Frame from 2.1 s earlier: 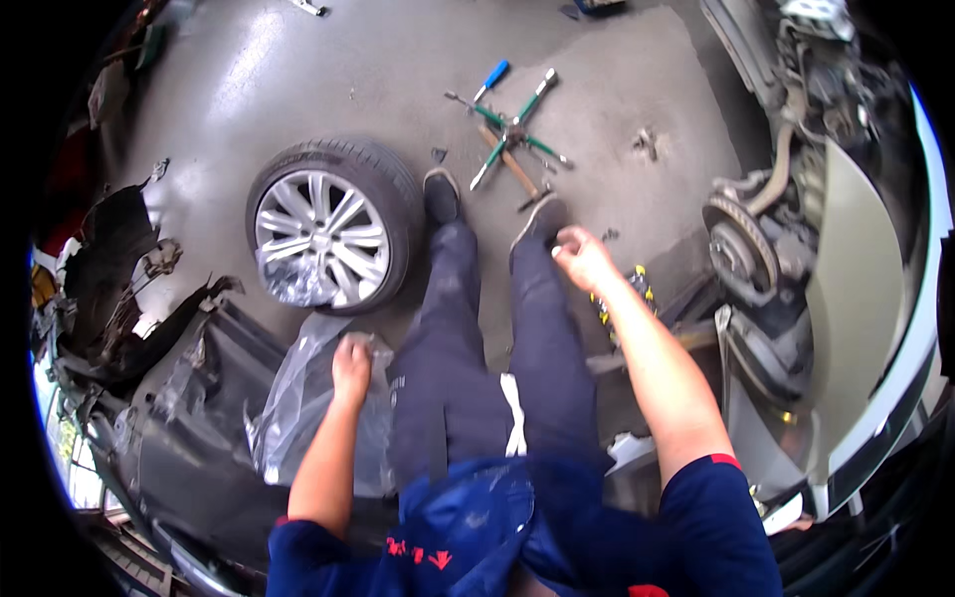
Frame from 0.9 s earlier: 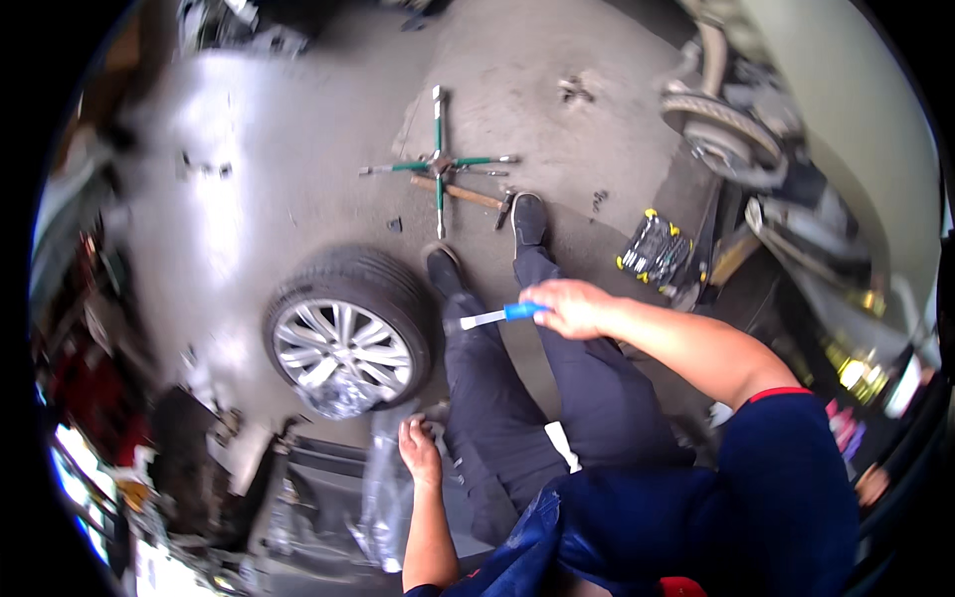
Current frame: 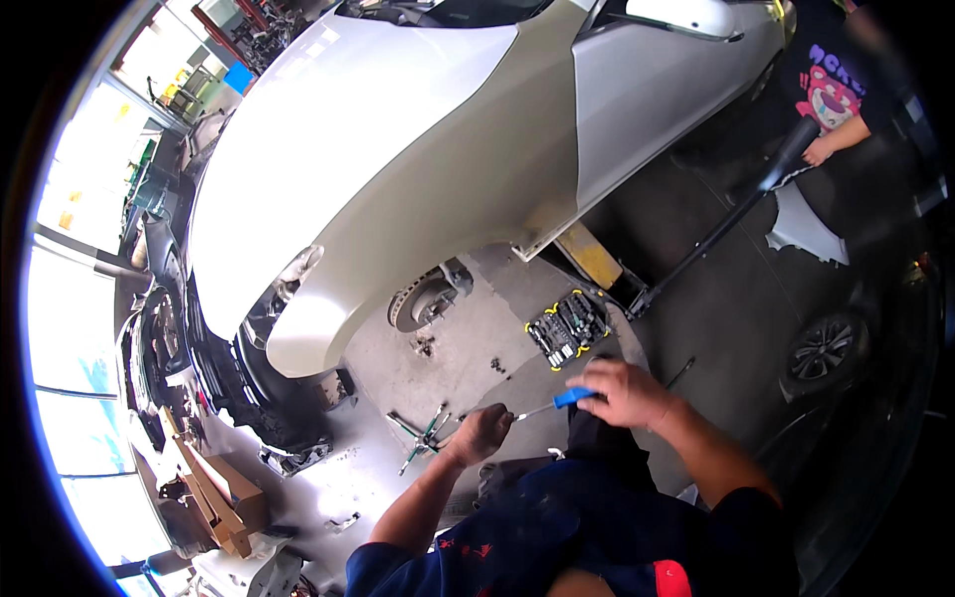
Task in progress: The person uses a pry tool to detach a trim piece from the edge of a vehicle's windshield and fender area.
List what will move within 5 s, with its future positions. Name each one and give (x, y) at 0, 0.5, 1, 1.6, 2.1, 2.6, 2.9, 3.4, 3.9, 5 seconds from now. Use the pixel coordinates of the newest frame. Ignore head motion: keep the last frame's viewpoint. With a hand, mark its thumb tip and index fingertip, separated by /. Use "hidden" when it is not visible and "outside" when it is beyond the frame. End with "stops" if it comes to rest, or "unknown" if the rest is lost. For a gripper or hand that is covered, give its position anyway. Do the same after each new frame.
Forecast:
blue-handled pry tool: (555, 403) outside outside outside outside outside outside outside hidden outside
left hand: (511, 417)/(502, 422) (526, 185)/(529, 219) (517, 52)/(506, 25) (528, 47)/(512, 29) (533, 40)/(526, 30) (528, 43)/(527, 32) (528, 50)/(535, 25) (533, 45)/(538, 22) (533, 54)/(534, 22) (531, 48)/(515, 31)
right hand: (583, 404)/(574, 383) (641, 40)/(636, 42) outside outside outside outside outside outside outside outside

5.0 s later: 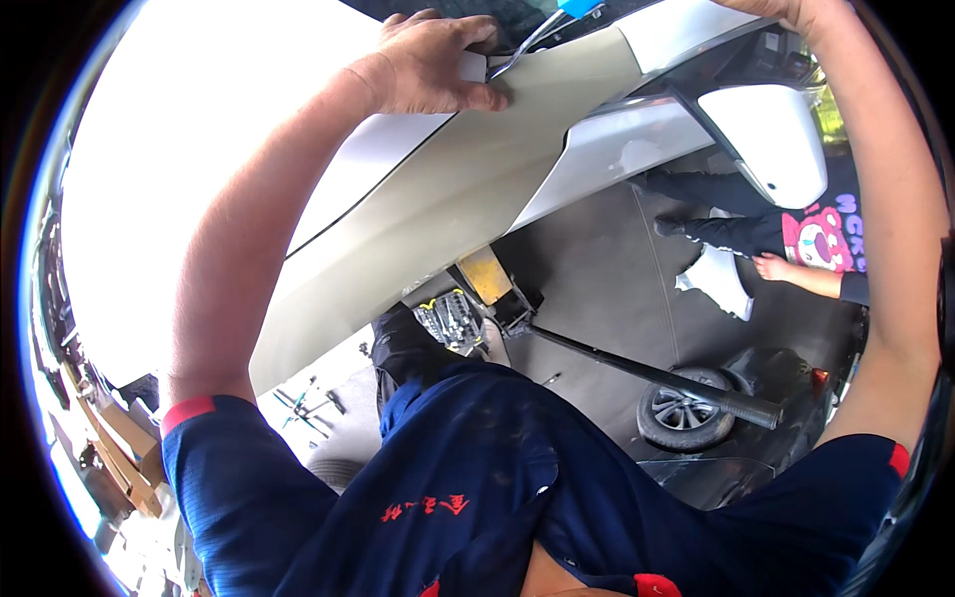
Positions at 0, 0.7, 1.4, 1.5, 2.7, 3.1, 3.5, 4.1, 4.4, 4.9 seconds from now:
blue-handled pry tool: (569, 9) (584, 14) (580, 14) (576, 13) hidden hidden hidden outside (575, 3) (570, 0)
left hand: (490, 105)/(480, 46) (501, 103)/(484, 50) (501, 106)/(490, 42) (500, 108)/(489, 43) (520, 93)/(510, 56) (505, 89)/(495, 66) (516, 86)/(502, 65) (528, 79)/(502, 60) (518, 81)/(488, 63) (494, 108)/(485, 61)
right hand: outside (606, 16)/(634, 4) (598, 23)/(627, 7) (595, 24)/(627, 7) (540, 33)/(564, 24) (498, 24)/(525, 18) (509, 1)/outside outside (594, 16)/outside (591, 10)/(607, 0)

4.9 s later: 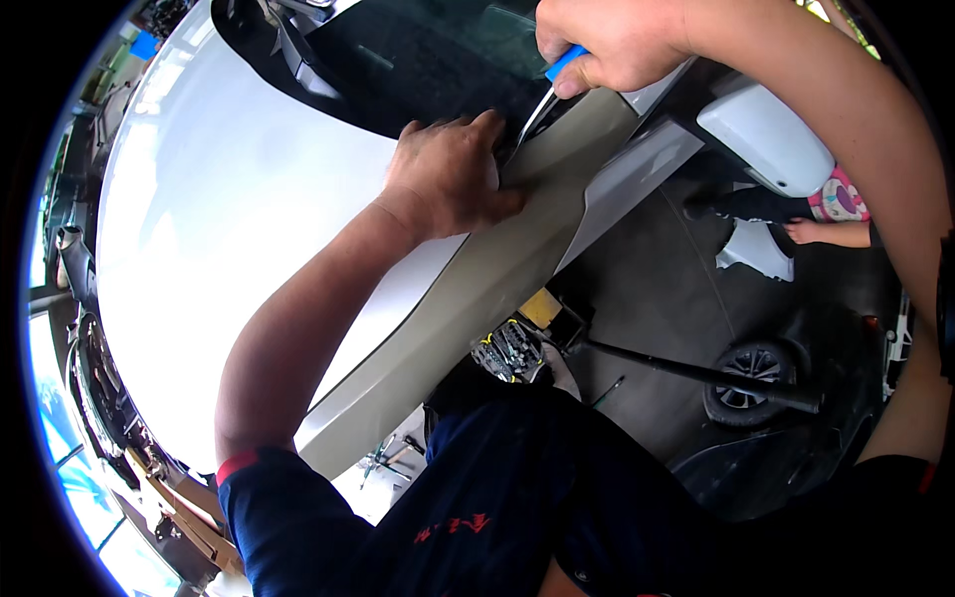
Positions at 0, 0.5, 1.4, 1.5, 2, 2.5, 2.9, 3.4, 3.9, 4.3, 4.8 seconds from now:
blue-handled pry tool: (554, 78) (535, 65) (541, 27) (533, 31) (500, 125) (504, 120) (504, 118) (481, 34) (503, 36) (527, 40) (377, 220)
left hand: (511, 194)/(489, 144) (542, 111)/(516, 77) (564, 30)/(552, 47) (562, 30)/(553, 45) (543, 28)/(542, 53) (539, 16)/(537, 49) (527, 17)/(529, 46) (530, 14)/(530, 43) (526, 90)/(531, 72) (551, 83)/(565, 77) (378, 241)/(395, 235)
right hand: (578, 89)/(589, 63) (561, 80)/(588, 53) outside outside outside outside outside/(444, 4) outside outside unknown

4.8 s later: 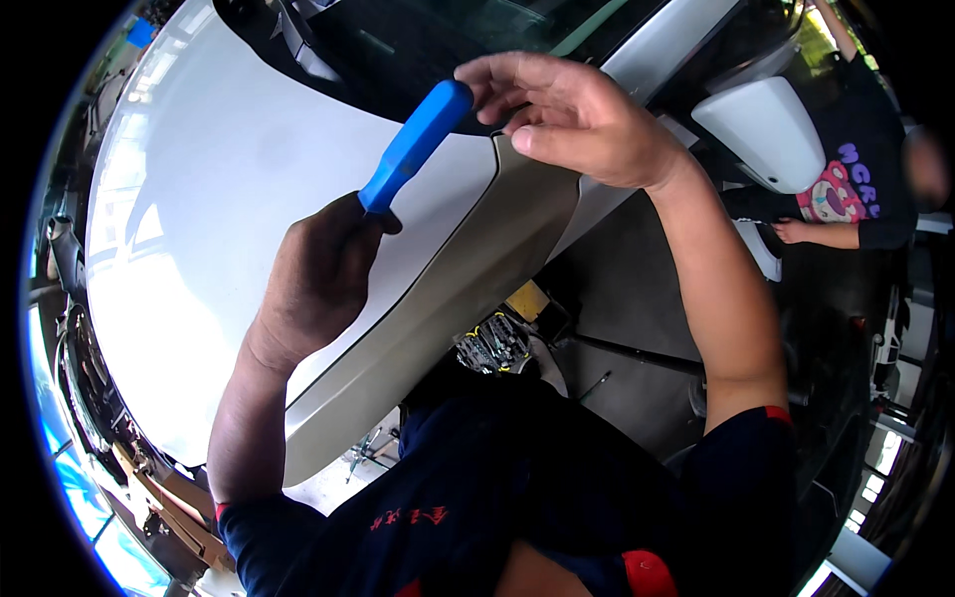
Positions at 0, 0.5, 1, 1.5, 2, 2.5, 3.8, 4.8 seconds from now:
blue-handled pry tool: (373, 201) (583, 81) (527, 91) (458, 110) (546, 80) (545, 75) (542, 75) (567, 68)
left hand: (373, 223)/(390, 217) (473, 168)/(481, 113) (490, 177)/(475, 131) (497, 180)/(500, 130) (493, 177)/(478, 132) (493, 174)/(476, 134) (502, 177)/(482, 118) outside/(539, 7)
right hand: (511, 120)/(470, 75) outside outside outside/(405, 29) outside outside outside outside

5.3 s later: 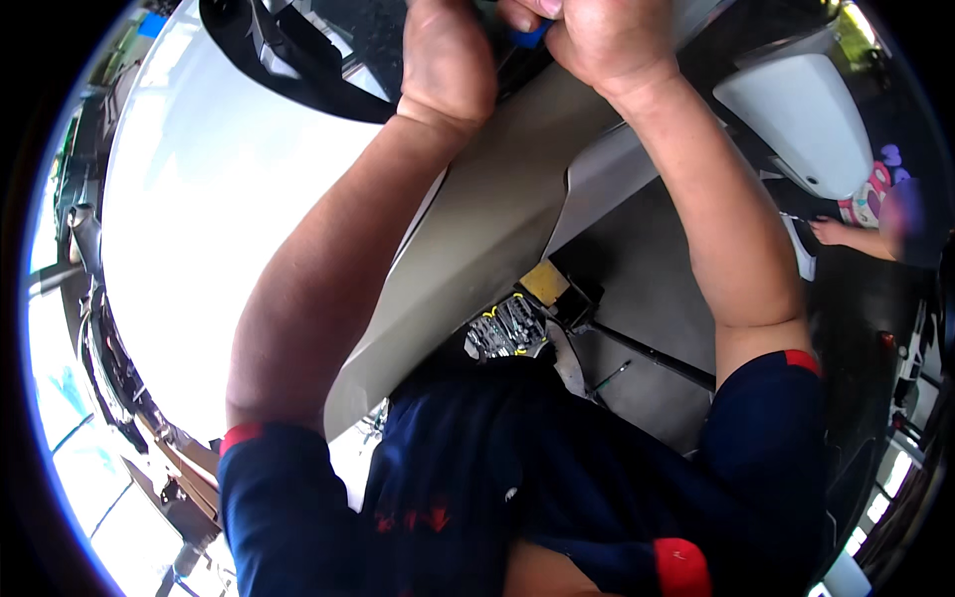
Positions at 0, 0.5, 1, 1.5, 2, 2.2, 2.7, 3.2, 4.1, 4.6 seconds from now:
blue-handled pry tool: (527, 37) (532, 27) (483, 28) (445, 25) outside (618, 231) (599, 283) (621, 298) (384, 48) (405, 54)
left hand: outside outside outside (435, 106)/(449, 101) (447, 103)/(455, 105) (451, 90)/(462, 91) (429, 101)/(454, 97) (450, 101)/(446, 103) (439, 105)/(459, 105) (451, 91)/(472, 99)

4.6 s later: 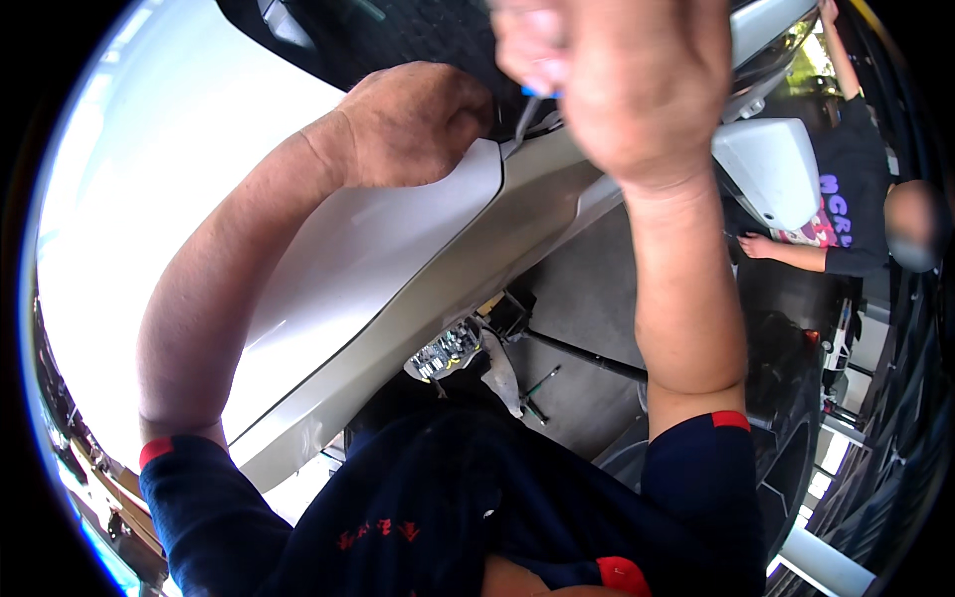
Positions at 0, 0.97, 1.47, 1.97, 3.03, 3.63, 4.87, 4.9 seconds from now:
blue-handled pry tool: (537, 93) (623, 117) (633, 125) (628, 126) (618, 112) (583, 91) hidden hidden
left hand: (468, 117)/(481, 126) outside outside outside unknown
right hand: outside (753, 65)/(717, 83) (764, 64)/(721, 89) (744, 32)/(703, 65) outside/(678, 17) outside outside outside

